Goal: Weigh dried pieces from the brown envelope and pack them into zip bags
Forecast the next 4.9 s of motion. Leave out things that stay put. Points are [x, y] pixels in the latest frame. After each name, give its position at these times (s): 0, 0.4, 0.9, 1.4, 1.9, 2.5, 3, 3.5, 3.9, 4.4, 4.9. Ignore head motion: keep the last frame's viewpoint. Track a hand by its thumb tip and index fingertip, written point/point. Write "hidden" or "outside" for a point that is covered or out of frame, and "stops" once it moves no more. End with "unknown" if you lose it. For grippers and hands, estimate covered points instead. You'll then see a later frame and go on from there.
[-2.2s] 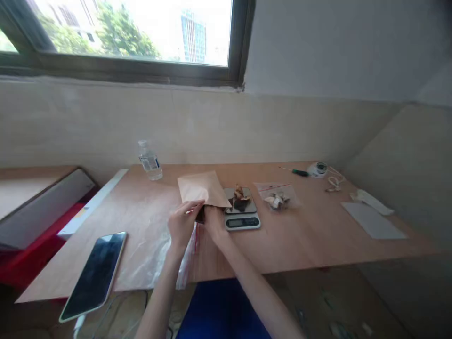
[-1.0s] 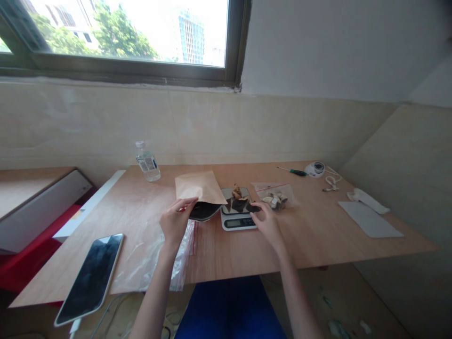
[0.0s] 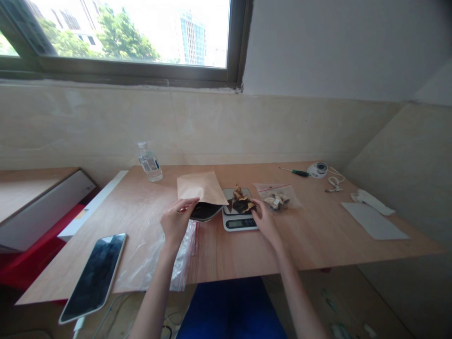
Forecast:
brown paper envelope: [202, 192] [202, 192] [200, 192] [193, 186] stops
clear zip bag with red seal: hidden hidden hidden hidden hidden hidden hidden [176, 251] [175, 252] [200, 256] [216, 243]
dark dried piece: hidden hidden hidden [281, 229] [279, 229] [245, 192] stops
left hand: [196, 201]/[197, 199] [196, 201]/[197, 199] [191, 200]/[192, 198] [176, 208]/[177, 201] [177, 249]/[177, 243] [171, 253]/[175, 247] [176, 248]/[176, 247] [177, 243]/[174, 246] [176, 242]/[172, 245] [213, 244]/[211, 247] [202, 235]/[200, 240]
right hand: [254, 210]/[251, 200] [255, 211]/[250, 209] [258, 202]/[253, 201] [286, 223]/[281, 226] [283, 223]/[278, 222] [249, 185]/[247, 187] [277, 224]/[272, 220] [262, 238]/[257, 234] [206, 275]/[197, 272] [216, 245]/[213, 251] [235, 238]/[235, 244]

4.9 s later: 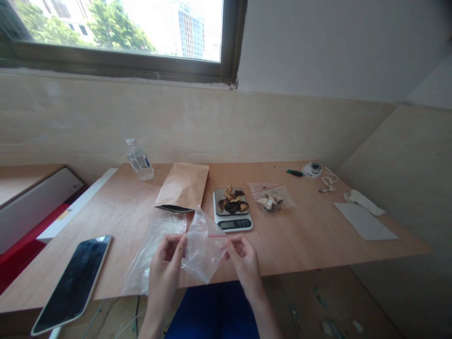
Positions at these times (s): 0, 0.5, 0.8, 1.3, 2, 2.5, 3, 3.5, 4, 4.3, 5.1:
clear zip bag with red seal: [204, 247] [207, 240] [208, 239] [211, 241] [209, 242] [204, 240] [202, 239] [206, 236] [209, 236] [207, 238] [209, 240]
dark dried piece: [240, 193] [240, 193] [240, 193] [240, 193] [240, 193] [240, 193] [240, 193] [240, 193] [240, 193] [231, 194] [219, 205]
bunch of brown dried pieces: [232, 202] [232, 202] [233, 203] [236, 207] [222, 228] [203, 229] [201, 230] [203, 229] stops
left hand: [189, 239]/[187, 244] [201, 221]/[199, 226] [197, 218]/[200, 222] [200, 217]/[200, 222] [206, 213]/[208, 222] [196, 216]/[200, 221] [191, 216]/[197, 221] [196, 212]/[198, 220] [194, 215]/[199, 219] stops
right hand: [224, 241]/[225, 247] [233, 209]/[237, 196] [232, 209]/[233, 201] [235, 210]/[235, 205] [216, 239]/[211, 231] [222, 199]/[220, 191] [226, 201]/[224, 195] [226, 196]/[227, 188] [216, 198]/[212, 190] [225, 196]/[231, 188] [209, 207]/[211, 207]

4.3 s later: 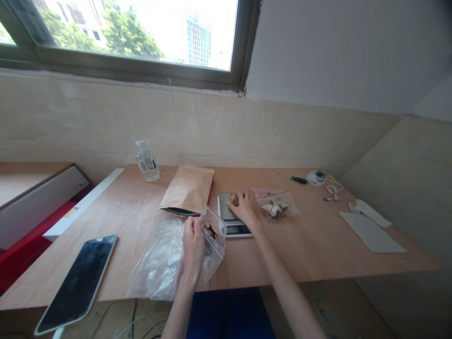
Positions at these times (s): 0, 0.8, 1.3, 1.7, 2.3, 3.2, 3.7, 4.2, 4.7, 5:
clear zip bag with red seal: [213, 242] [215, 244] [212, 239] [213, 221] [224, 226] [230, 240] stops
dark dried piece: [236, 199] [227, 210] hidden hidden hidden hidden hidden hidden hidden hidden
bunch of brown dried pieces: [210, 231] [213, 231] [207, 231] [213, 224] [225, 227] [232, 244] stops
left hand: [198, 219]/[204, 223] [201, 219]/[205, 224] [189, 220]/[195, 221] [196, 228]/[200, 224] [214, 225]/[208, 211] [211, 226]/[212, 229] [210, 226]/[211, 227] [213, 227]/[215, 227] [214, 228]/[213, 228] [218, 234]/[216, 233]
right hand: [230, 201]/[236, 192] [217, 211]/[218, 211] [223, 218]/[212, 221] [220, 234]/[220, 213] [239, 224]/[227, 219] [253, 226]/[251, 227] [258, 227]/[252, 227] [258, 226]/[252, 227] [253, 227]/[249, 228] [243, 231]/[244, 216]

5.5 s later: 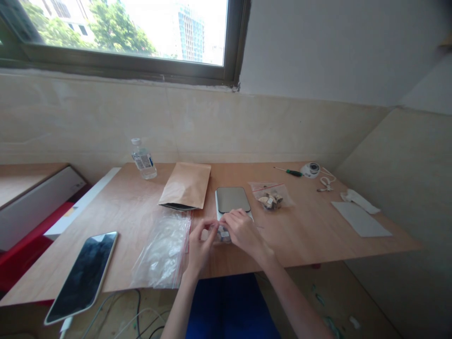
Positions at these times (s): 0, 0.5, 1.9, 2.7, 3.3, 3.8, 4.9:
left hand: [218, 227]/[219, 225] [218, 229]/[219, 228] [221, 229]/[222, 228] [220, 226]/[220, 227] [224, 231]/[225, 230] [225, 232]/[226, 233] [219, 229]/[220, 228]
right hand: [222, 223]/[223, 227] [232, 224]/[229, 232] [231, 226]/[229, 230] [239, 224]/[235, 230] [236, 224]/[235, 233] [233, 228]/[232, 236] [240, 226]/[240, 232]

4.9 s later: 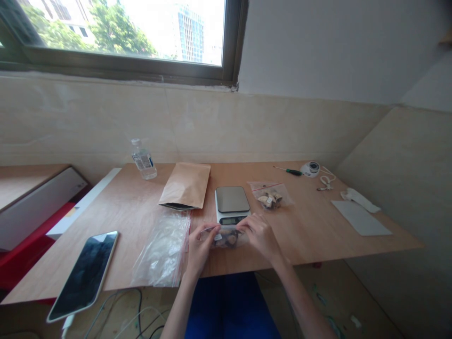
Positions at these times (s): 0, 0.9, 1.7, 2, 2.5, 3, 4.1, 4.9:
brown paper envelope: [186, 186] [186, 186] [189, 184] [188, 184] [196, 187] stops
clear zip bag with red seal: [229, 237] [228, 236] [279, 214] stops
bunch of brown dried pieces: [227, 239] [224, 239] [278, 217] stops
left hand: [218, 228]/[219, 227] [205, 223]/[213, 229] [180, 206]/[183, 190] [172, 199]/[180, 192] [188, 193]/[191, 189] [189, 202]/[193, 198] stops
right hand: [239, 225]/[239, 231] [252, 224]/[251, 228] [289, 209]/[299, 201] [269, 208]/[277, 198] [197, 207]/[196, 206] [190, 205]/[184, 198] [196, 211]/[191, 208] [200, 214]/[190, 207]

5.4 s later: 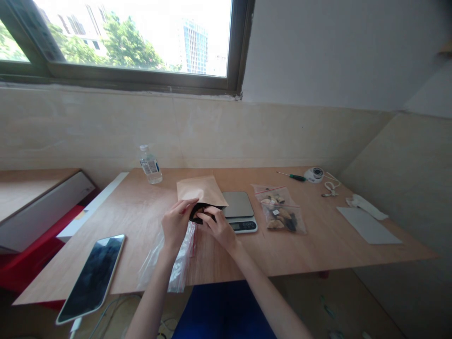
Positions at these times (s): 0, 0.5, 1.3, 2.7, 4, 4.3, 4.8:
small handful of dried pieces: [201, 216] [204, 210] [232, 205] stops
small dried piece: hidden hidden hidden hidden [201, 218] [235, 218] [240, 204]
left hand: [194, 203]/[197, 200] [194, 199]/[198, 195] [184, 197]/[187, 193] [185, 199]/[189, 196] [188, 201]/[192, 198] [185, 200]/[189, 196] [184, 200]/[188, 196]
right hand: [204, 222]/[196, 214] [210, 218]/[201, 211] [239, 204]/[231, 192] [241, 204]/[235, 198] [206, 223]/[199, 225] [239, 223]/[236, 223] [245, 209]/[237, 204]

